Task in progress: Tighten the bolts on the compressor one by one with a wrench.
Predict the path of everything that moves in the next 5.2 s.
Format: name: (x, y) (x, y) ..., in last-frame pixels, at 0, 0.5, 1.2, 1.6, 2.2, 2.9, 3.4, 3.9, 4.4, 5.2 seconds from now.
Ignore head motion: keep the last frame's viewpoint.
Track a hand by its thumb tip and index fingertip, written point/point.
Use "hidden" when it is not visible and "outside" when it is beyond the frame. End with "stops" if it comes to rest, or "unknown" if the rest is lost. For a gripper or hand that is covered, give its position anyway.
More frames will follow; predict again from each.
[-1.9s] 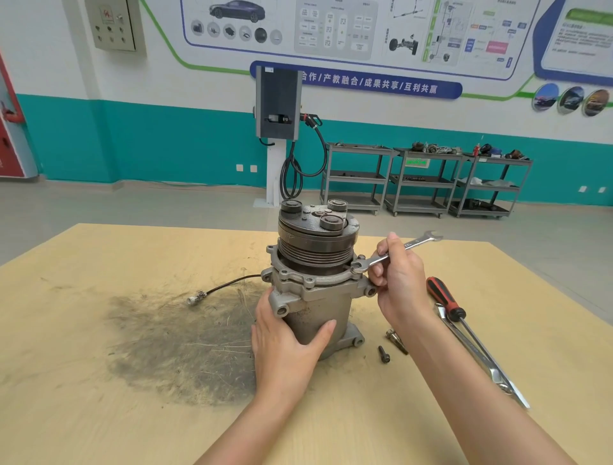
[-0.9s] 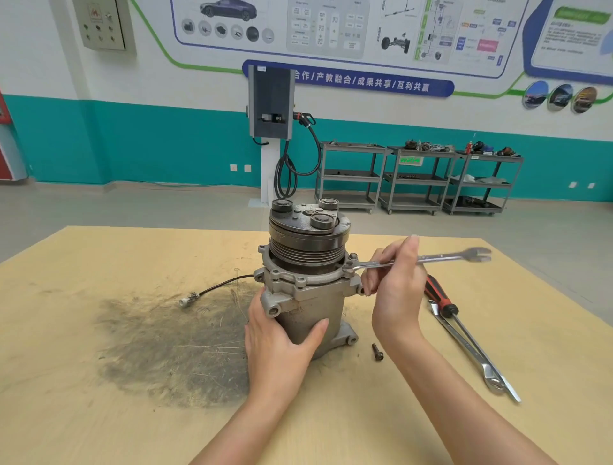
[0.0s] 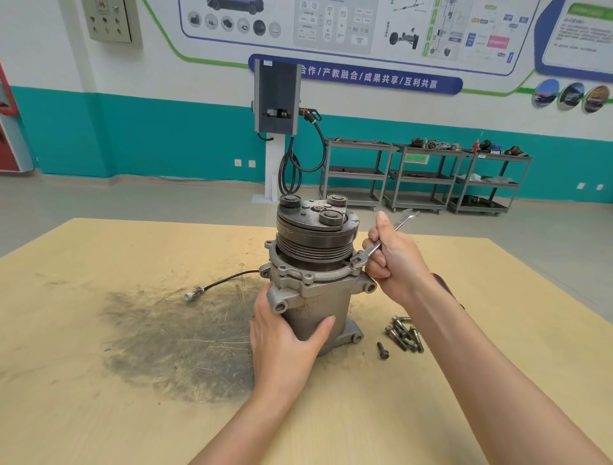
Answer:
small silver open-end wrench: (385, 237) (403, 251) (434, 228) (391, 241) (371, 237) (419, 284) (439, 238) (398, 245) (404, 247) (417, 267)
right hand: (379, 213)/(368, 238) (399, 228)/(382, 252) (427, 206)/(393, 240) (389, 219)/(375, 241) (364, 216)/(360, 238) (392, 260)/(381, 273) (417, 219)/(389, 241) (397, 229)/(383, 247) (396, 231)/(381, 251) (405, 244)/(384, 262)

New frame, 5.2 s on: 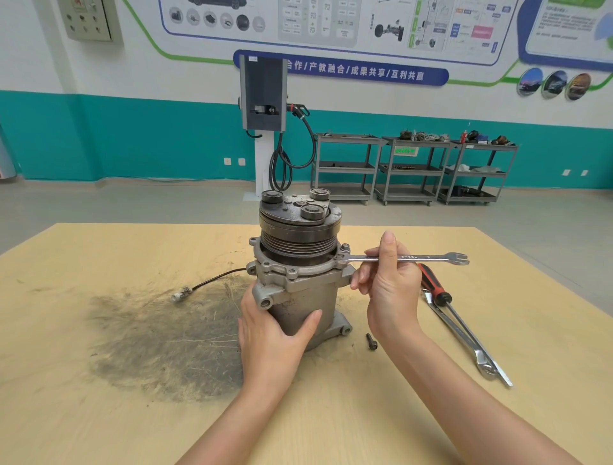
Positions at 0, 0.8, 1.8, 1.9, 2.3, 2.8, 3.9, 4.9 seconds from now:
small silver open-end wrench: (400, 258) (418, 280) (338, 240) (339, 240) (377, 259) (366, 262) (361, 238) (392, 331)
left hand: (319, 310)/(266, 277) (319, 311)/(264, 277) (318, 311)/(254, 274) (315, 311)/(252, 275) (317, 311)/(254, 274) (316, 311)/(250, 273) (328, 324)/(248, 261) (326, 319)/(252, 266)
right hand: (387, 235)/(368, 255) (388, 246)/(368, 255) (288, 231)/(336, 218) (291, 232)/(338, 219) (367, 231)/(358, 236) (360, 233)/(349, 240) (326, 233)/(312, 234) (361, 339)/(381, 336)

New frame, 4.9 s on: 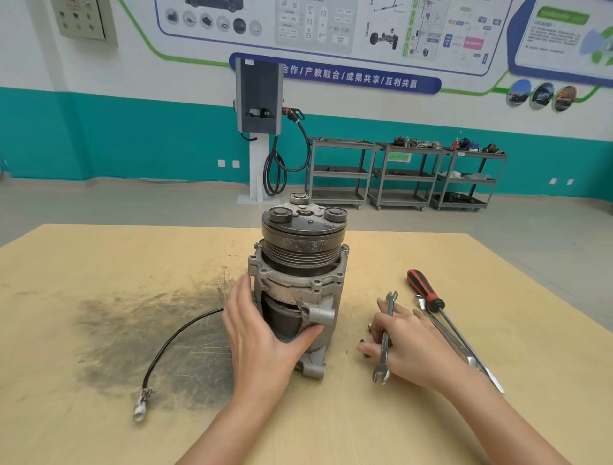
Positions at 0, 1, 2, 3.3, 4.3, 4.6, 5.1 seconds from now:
small silver open-end wrench: (386, 337) (381, 268) (365, 277) (370, 286) (372, 287) (369, 285) (366, 285)
dark flange bolt: (365, 348) (352, 267) hidden (338, 263) hidden hidden hidden
right hand: (355, 345)/(375, 342) (352, 278)/(361, 266) (326, 271)/(334, 268) (336, 264)/(328, 268) (345, 260)/(332, 262) (338, 263)/(338, 266) (332, 265)/(338, 268)

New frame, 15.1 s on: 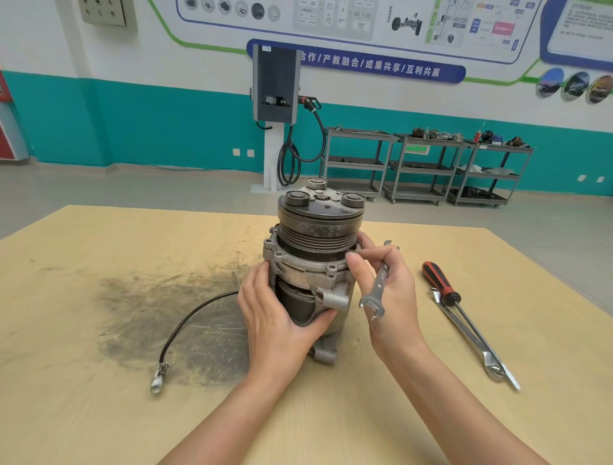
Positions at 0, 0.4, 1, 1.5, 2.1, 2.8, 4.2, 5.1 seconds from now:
small silver open-end wrench: (380, 279) (381, 283) (381, 279) (380, 281) (377, 280) (379, 281) (400, 241) (380, 232)
right hand: (349, 256)/(352, 257) (352, 256)/(345, 254) (350, 256)/(351, 258) (348, 256)/(349, 256) (346, 259)/(353, 262) (358, 251)/(351, 251) (396, 225)/(382, 243) (373, 219)/(370, 236)

